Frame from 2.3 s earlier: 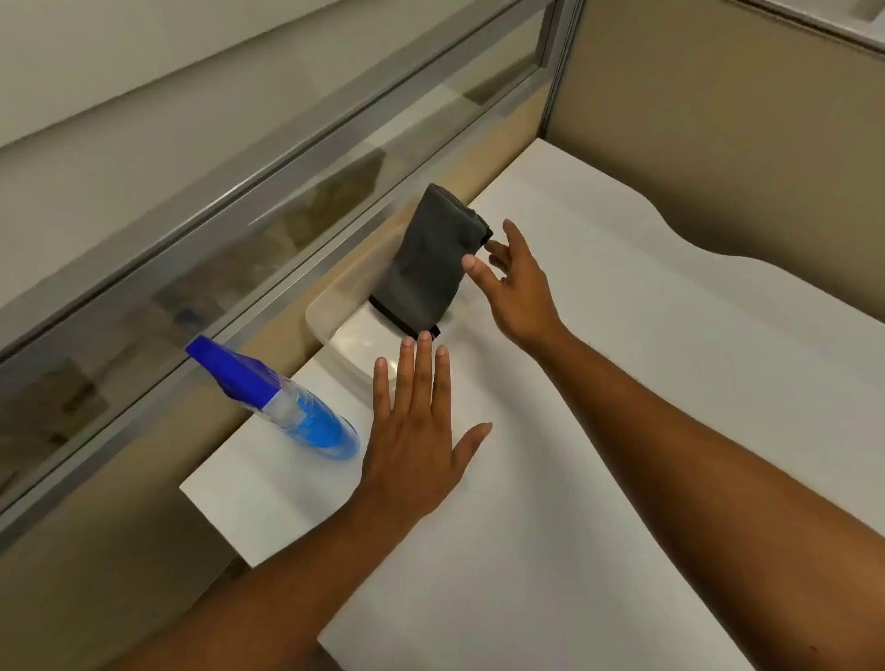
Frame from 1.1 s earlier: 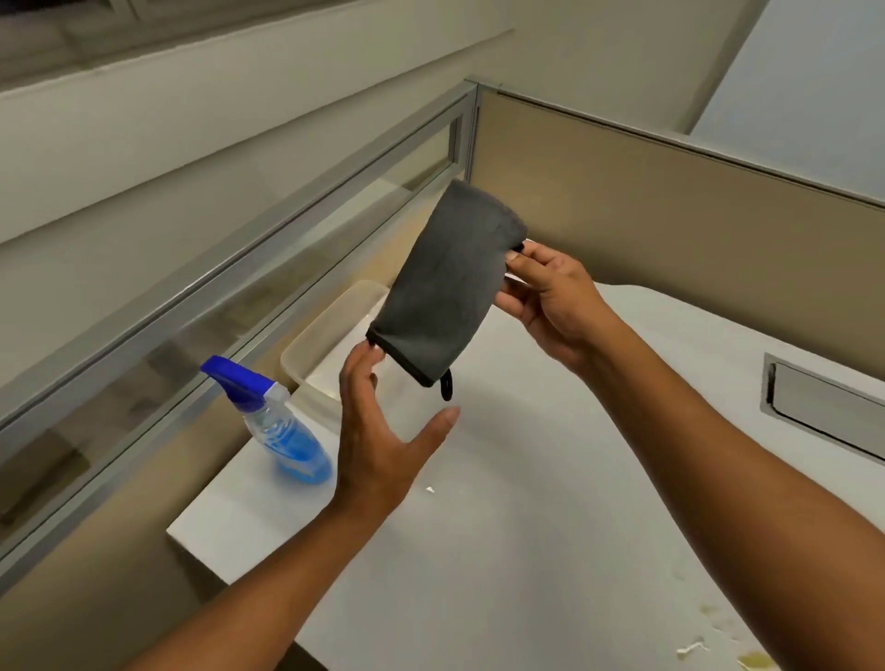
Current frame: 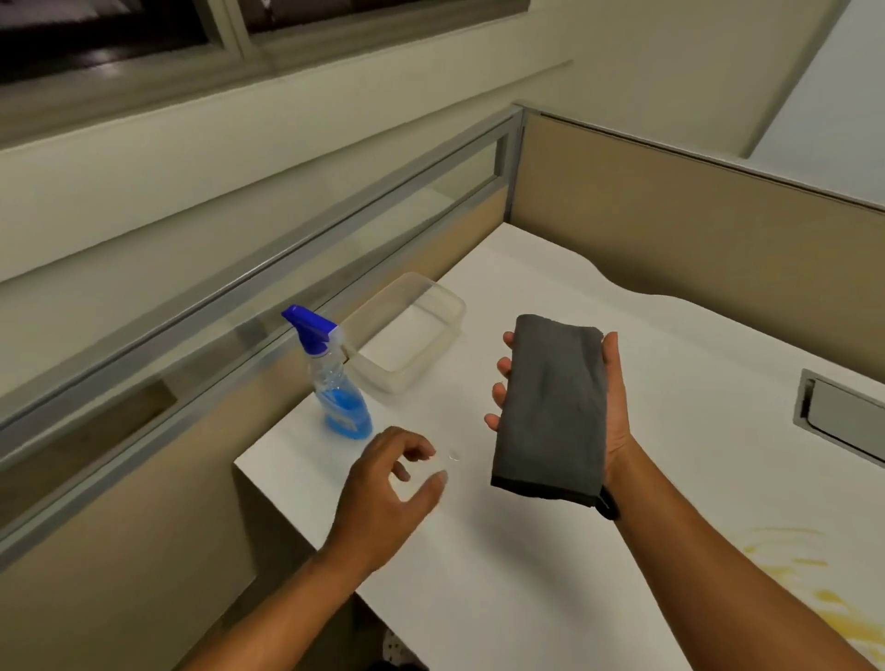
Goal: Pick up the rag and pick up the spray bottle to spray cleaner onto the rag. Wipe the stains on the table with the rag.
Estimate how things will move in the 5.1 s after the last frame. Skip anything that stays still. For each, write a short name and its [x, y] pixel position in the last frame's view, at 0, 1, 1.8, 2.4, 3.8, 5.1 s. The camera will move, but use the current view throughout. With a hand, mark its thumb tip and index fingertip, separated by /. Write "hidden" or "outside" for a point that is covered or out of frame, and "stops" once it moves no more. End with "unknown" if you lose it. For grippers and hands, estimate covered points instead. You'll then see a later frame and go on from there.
dark gray folded rag: [553, 410] [475, 397] [491, 400] [505, 402] [502, 410] [629, 553]
spray bottle with blue trigger head: [333, 382] [335, 398] [383, 436] [405, 434] [405, 432] [348, 394]
left hand: [453, 474]/[435, 450] [367, 367]/[370, 351] [460, 380]/[440, 377] [479, 382]/[457, 380] [476, 376]/[450, 381] [330, 362]/[323, 358]
right hand: [594, 332]/[500, 344] [504, 320]/[421, 346] [517, 317]/[464, 340] [545, 330]/[482, 342] [545, 338]/[477, 345] [673, 470]/[586, 470]

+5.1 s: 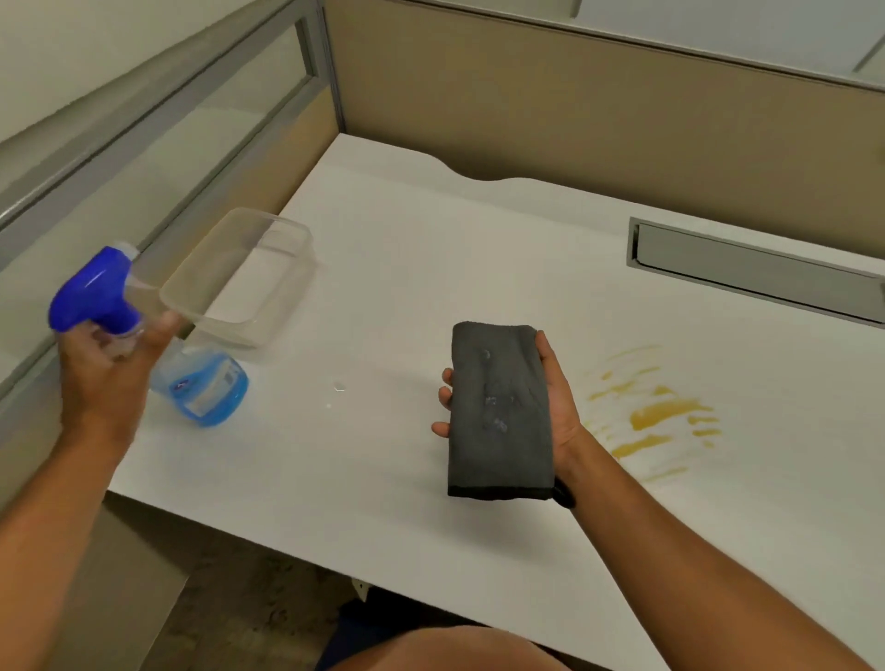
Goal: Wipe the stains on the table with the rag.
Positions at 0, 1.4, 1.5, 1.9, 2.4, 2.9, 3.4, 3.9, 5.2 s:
dark gray folded rag: [499, 411] [715, 457] [721, 476] [696, 360] [704, 493] [620, 356] [608, 478] [561, 365] [550, 423]
spray bottle with blue trigger head: [159, 353] hidden hidden hidden hidden [232, 385] stops
left hand: [151, 329]/[142, 327] [540, 526]/[475, 417] [542, 528]/[474, 418] [547, 525]/[477, 416] [544, 531]/[476, 417] [541, 540]/[475, 417] [540, 537]/[475, 415] [540, 536]/[475, 414] [505, 539]/[445, 412]
right hand: [523, 328]/[452, 353] [685, 458]/[690, 418] [691, 481]/[693, 438] [671, 350]/[683, 323] [675, 501]/[668, 454] [593, 354]/[597, 322] [582, 488]/[573, 442] [544, 376]/[533, 336] [540, 435]/[522, 388]

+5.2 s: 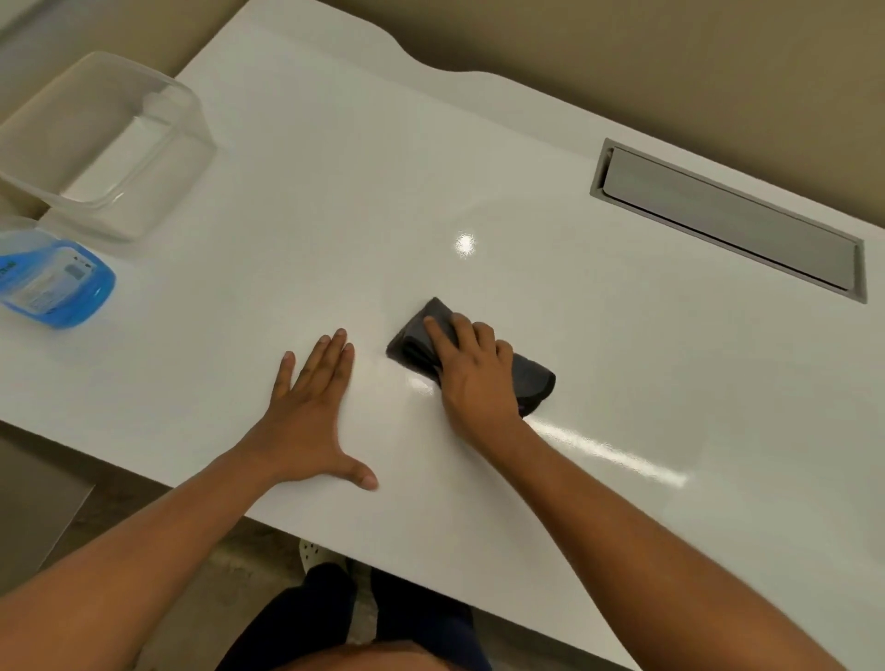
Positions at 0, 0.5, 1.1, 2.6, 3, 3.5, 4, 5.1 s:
dark gray folded rag: [467, 361] [449, 367] [628, 438] [669, 477] [574, 280] [577, 443] [507, 286] [523, 295]
left hand: [388, 480]/[344, 338] [383, 487]/[346, 341] [382, 497]/[349, 346] [380, 488]/[345, 342] [383, 484]/[347, 339] [386, 482]/[345, 340] [388, 483]/[347, 339] [391, 488]/[350, 341]
right hand: [455, 373]/[441, 320] [431, 375]/[429, 326] [609, 419]/[637, 380] [648, 465]/[656, 420] [553, 274]/[559, 236] [571, 458]/[545, 409] [490, 293]/[479, 252] [507, 304]/[493, 262]

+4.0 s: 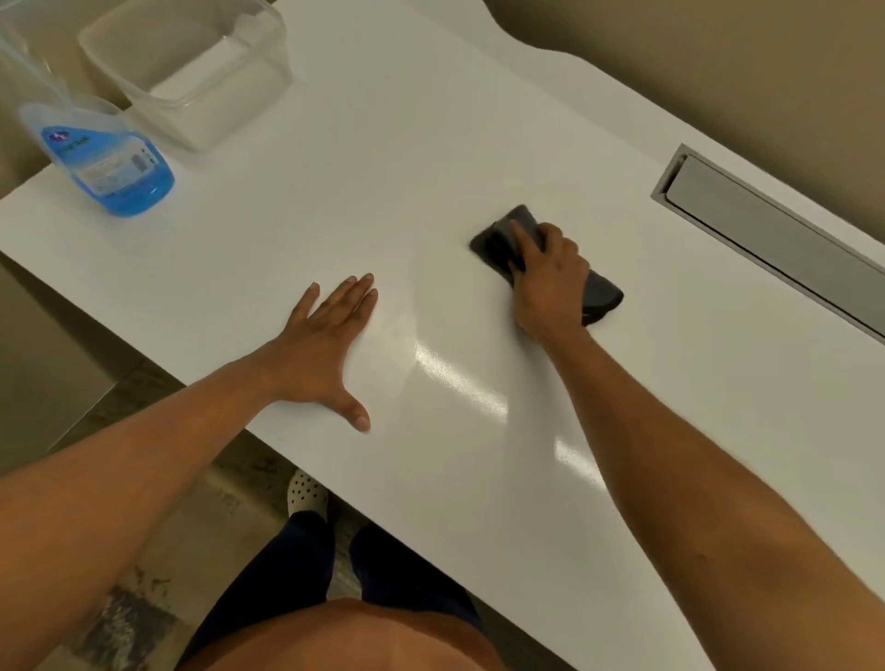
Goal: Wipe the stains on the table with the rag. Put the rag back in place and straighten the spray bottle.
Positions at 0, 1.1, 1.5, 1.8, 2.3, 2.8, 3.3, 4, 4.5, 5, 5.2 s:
dark gray folded rag: [543, 268] [557, 282] [507, 353] [506, 353] [494, 318] [430, 167] outside outside outside stops
spray bottle with blue trigger head: [72, 136] [72, 136] [72, 136] [72, 136] [72, 136] [72, 136] [72, 136] [72, 136] [72, 136] [86, 122] [86, 116]
left hand: [381, 427]/[373, 283] [383, 431]/[376, 285] [381, 429]/[375, 282] [379, 427]/[373, 282] [414, 377]/[400, 280] [360, 235]/[388, 212] outside [150, 28]/[121, 9] [220, 8]/outside [81, 134]/[11, 124] [45, 102]/[15, 98]
right hand: [524, 272]/[522, 229] [539, 287]/[534, 242] [492, 370]/[481, 334] [485, 371]/[488, 367] [501, 288]/[499, 291] [502, 116]/[479, 105] outside outside outside [31, 81]/[15, 20] [3, 70]/outside

